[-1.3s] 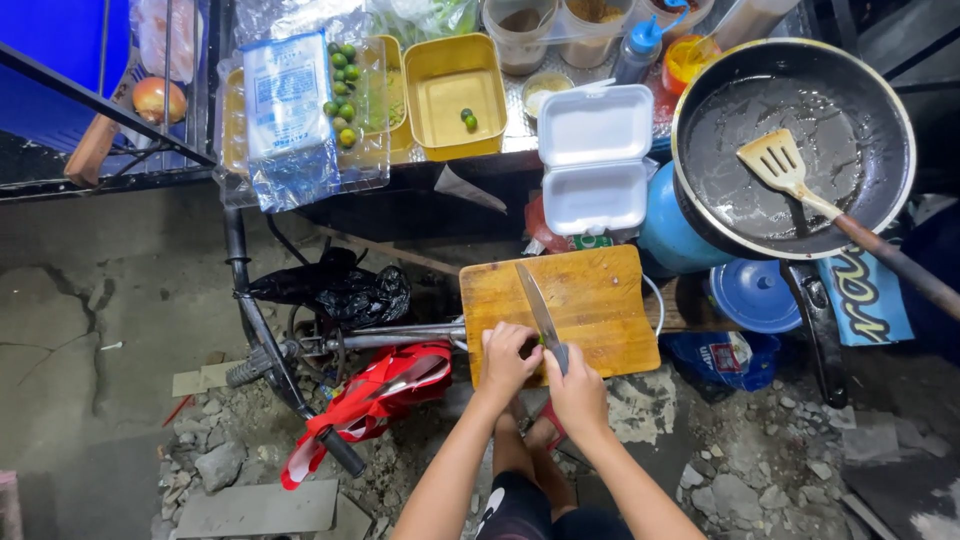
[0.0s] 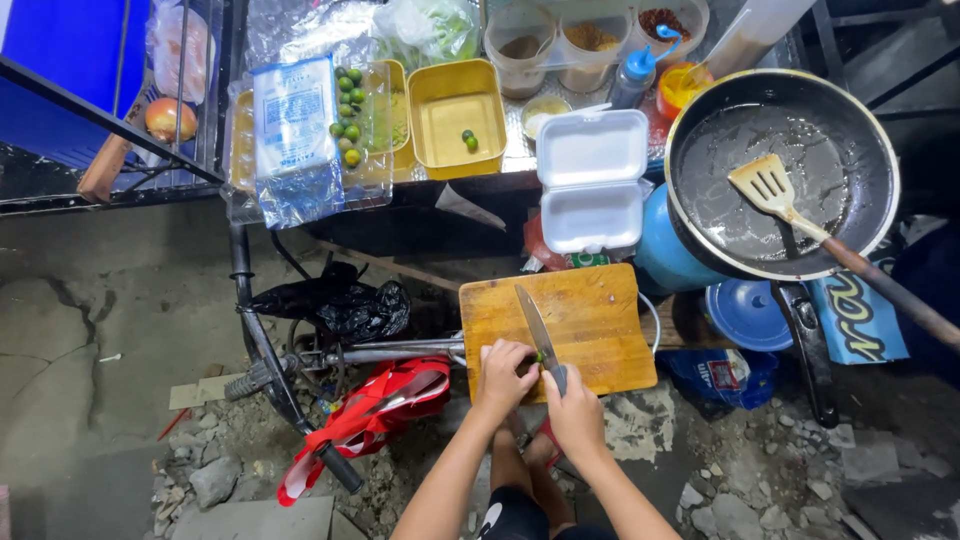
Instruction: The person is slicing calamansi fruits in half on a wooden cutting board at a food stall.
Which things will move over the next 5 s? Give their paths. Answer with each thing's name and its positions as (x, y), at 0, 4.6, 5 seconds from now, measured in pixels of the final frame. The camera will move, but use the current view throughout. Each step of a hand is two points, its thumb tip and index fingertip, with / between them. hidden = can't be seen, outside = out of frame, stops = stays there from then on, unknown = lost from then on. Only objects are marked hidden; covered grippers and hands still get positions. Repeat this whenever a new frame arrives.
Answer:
kitchen knife with gray handle: (540, 337) hidden (577, 345)
small green calamansi: (537, 359) (460, 93) (460, 93)
small green calamansi: hidden (437, 417) (519, 361)
left hand: (535, 363)/(535, 359) (455, 401)/(453, 390) (521, 366)/(523, 348)

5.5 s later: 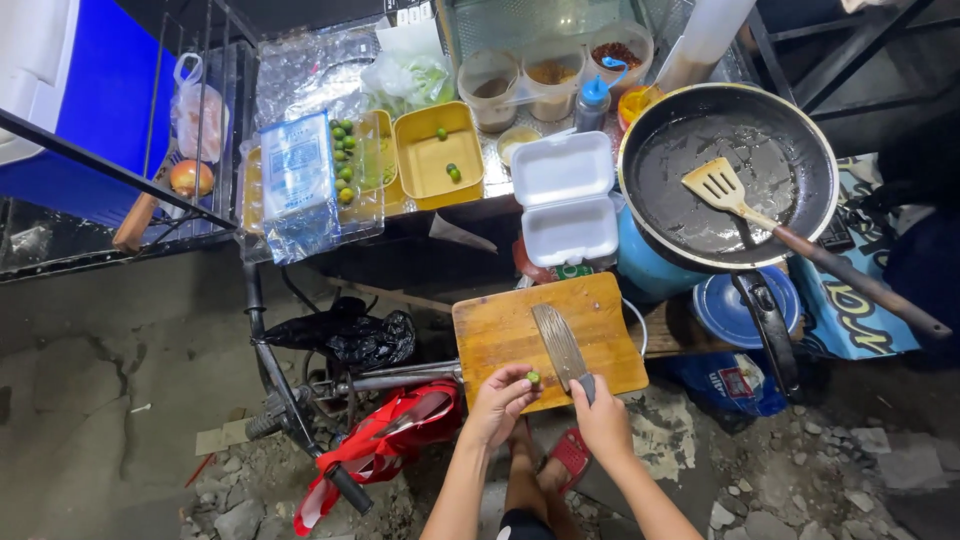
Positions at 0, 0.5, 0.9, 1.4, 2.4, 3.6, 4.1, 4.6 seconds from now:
kitchen knife with gray handle: (564, 353) (564, 353) (564, 354) (564, 353) (546, 357) (547, 370) (550, 381) (543, 371)
right hand: (574, 385)/(581, 392) (574, 385)/(583, 397) (574, 385)/(581, 396) (573, 384)/(580, 395) (554, 391)/(562, 399) (555, 403)/(561, 413) (556, 419)/(566, 416) (549, 412)/(557, 411)

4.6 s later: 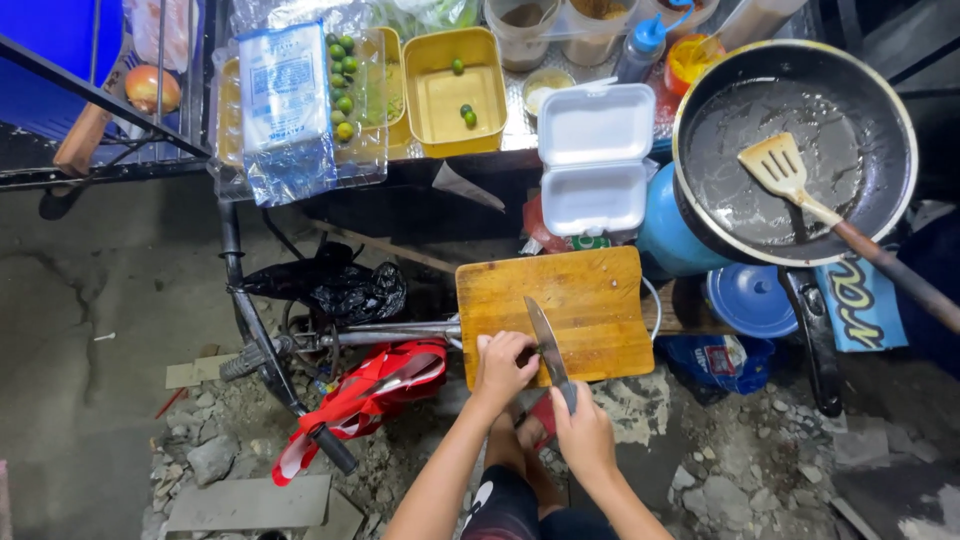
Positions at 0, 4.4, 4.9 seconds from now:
small green calamansi: (535, 351) (472, 66) (472, 66)
yellowish-green calamansi: hidden (329, 100) (414, 194)
left hand: (535, 355)/(535, 351) (332, 105)/(330, 100) (412, 204)/(416, 181)

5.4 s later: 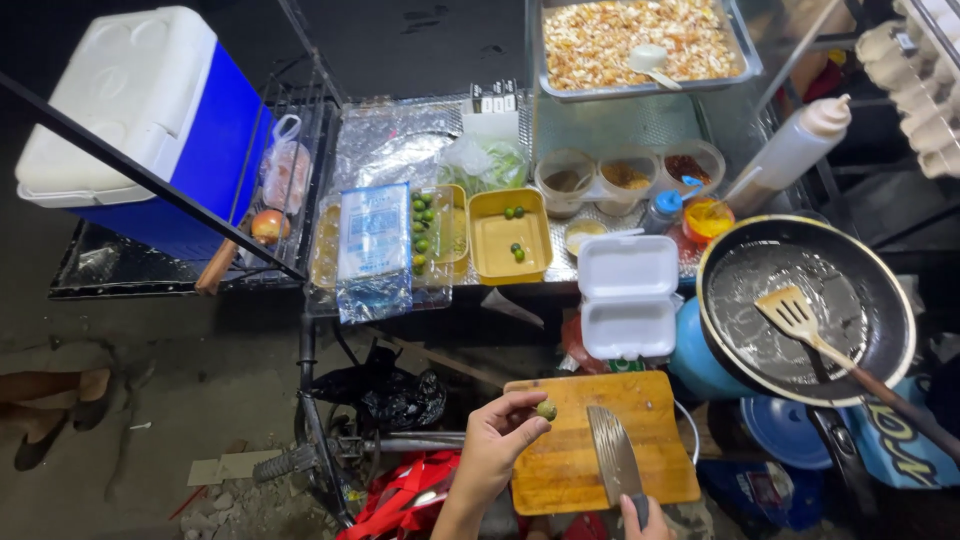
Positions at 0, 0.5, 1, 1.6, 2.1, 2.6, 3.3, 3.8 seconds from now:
kitchen knife with gray handle: (617, 462) (619, 461) (606, 453) (588, 443) (587, 447) (594, 475) (587, 449) (639, 474)
yellowish-green calamansi: (546, 409) (574, 450) (579, 461) stops
left hand: (549, 423)/(546, 396) (574, 458)/(573, 446) (579, 461)/(579, 457) (576, 462)/(576, 459) stops
right hand: (624, 493)/(629, 518) (626, 495)/(628, 516) (616, 493)/(618, 510) (596, 485)/(603, 487) (591, 491)/(601, 492) (601, 524)/(610, 519) (592, 492)/(600, 494) (646, 516)/(651, 534)

